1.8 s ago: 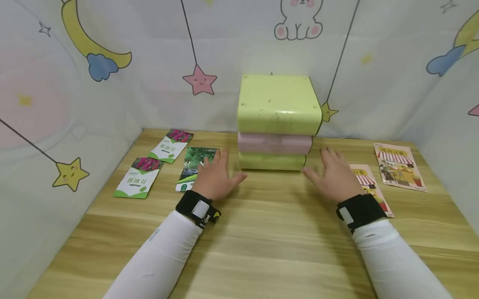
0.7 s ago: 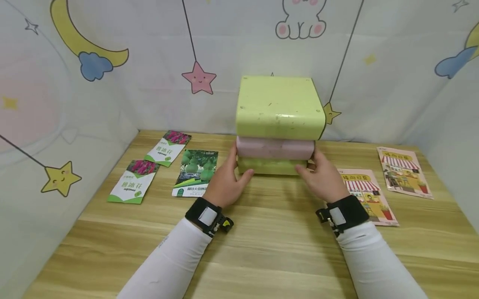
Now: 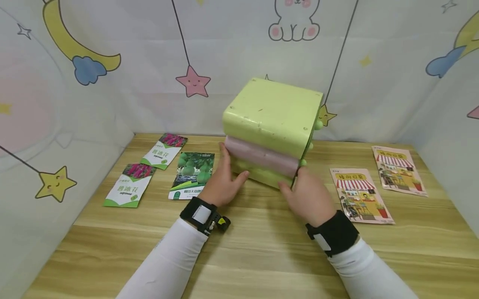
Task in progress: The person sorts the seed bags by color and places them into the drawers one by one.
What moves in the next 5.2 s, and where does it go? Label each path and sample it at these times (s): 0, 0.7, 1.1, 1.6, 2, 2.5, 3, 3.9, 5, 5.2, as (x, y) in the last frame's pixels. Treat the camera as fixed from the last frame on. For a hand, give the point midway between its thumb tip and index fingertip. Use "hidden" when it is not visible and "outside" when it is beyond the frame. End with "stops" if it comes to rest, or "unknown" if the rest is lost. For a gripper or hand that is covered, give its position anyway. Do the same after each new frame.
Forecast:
dark green drawer with round knob: hidden (294, 177) (295, 174) (287, 174) (281, 177) (274, 176) stops
left hand: (231, 157) (261, 170) (262, 171) (252, 163) (241, 158) (237, 152) (235, 152) (237, 143) (248, 132) (247, 132)
right hand: (282, 177) (313, 139) (306, 134) (303, 137) (301, 146) (298, 157) (298, 160) (304, 155) (271, 149) (272, 148)

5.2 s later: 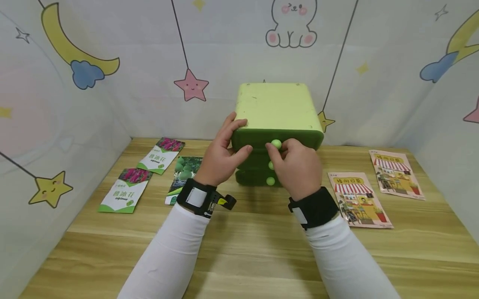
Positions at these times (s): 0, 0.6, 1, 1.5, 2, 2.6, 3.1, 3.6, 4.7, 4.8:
right hand: (269, 151) (267, 177) (266, 184) (266, 185) (266, 185) (266, 187) (267, 189) (268, 191) (268, 198) (268, 199)

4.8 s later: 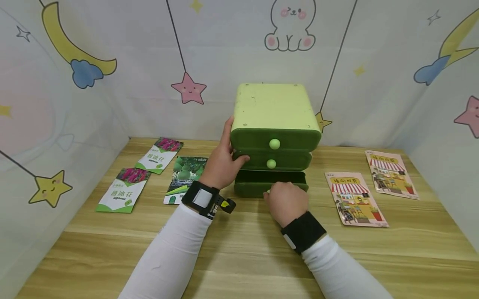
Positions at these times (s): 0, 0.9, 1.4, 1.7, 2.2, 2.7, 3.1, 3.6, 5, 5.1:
dark green drawer with round knob: (270, 184) (271, 188) (271, 190) (271, 191) (271, 193) stops
left hand: (238, 138) (238, 138) (238, 138) (238, 138) (237, 138) (237, 138) (237, 138) (236, 138) (182, 171) (182, 174)
right hand: (266, 199) (266, 207) (265, 212) (266, 215) (266, 219) (267, 221) (268, 223) (267, 225) (318, 178) (318, 178)

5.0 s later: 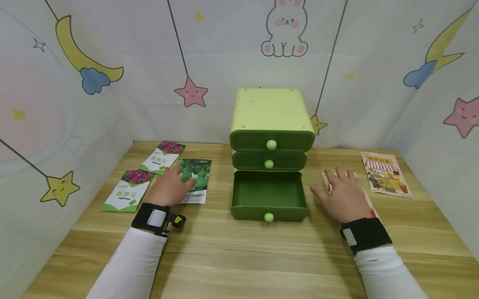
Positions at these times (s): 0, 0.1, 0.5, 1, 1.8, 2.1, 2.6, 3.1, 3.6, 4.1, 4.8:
green gourd seed bag: (190, 179) (190, 179) (190, 180) (190, 180) (192, 175) (196, 174) (205, 178) (212, 182) (217, 188) (237, 182) (258, 188)
left hand: (184, 171) (184, 175) (185, 185) (184, 188) (177, 174) (179, 171) (195, 179) (201, 182) (207, 188) (224, 185) (242, 188)

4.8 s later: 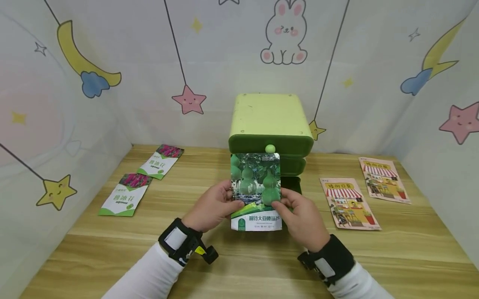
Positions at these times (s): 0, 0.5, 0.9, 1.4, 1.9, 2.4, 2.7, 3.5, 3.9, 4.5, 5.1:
green gourd seed bag: (256, 192) (263, 190) (266, 199) (270, 205) (272, 209) (274, 210) (274, 207) (273, 201) (272, 198) (269, 196) (268, 194)
left hand: (241, 192) (230, 179) (226, 175) (223, 176) (221, 178) (221, 179) unknown
right hand: (268, 195) (275, 194) (278, 195) (283, 195) (285, 195) (284, 197) (284, 195) (282, 188) (280, 187) (278, 186) (277, 184)

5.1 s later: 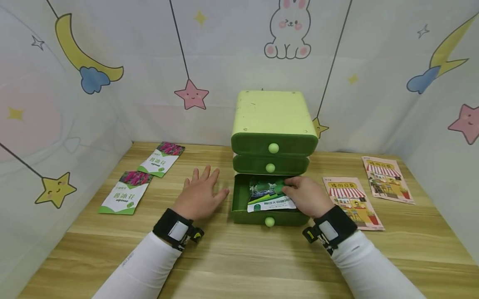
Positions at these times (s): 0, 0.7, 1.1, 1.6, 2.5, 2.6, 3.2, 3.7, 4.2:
right hand: (279, 183) (278, 182) (278, 181) (277, 184) (278, 184) (278, 184) (278, 185) (276, 186) (270, 199)

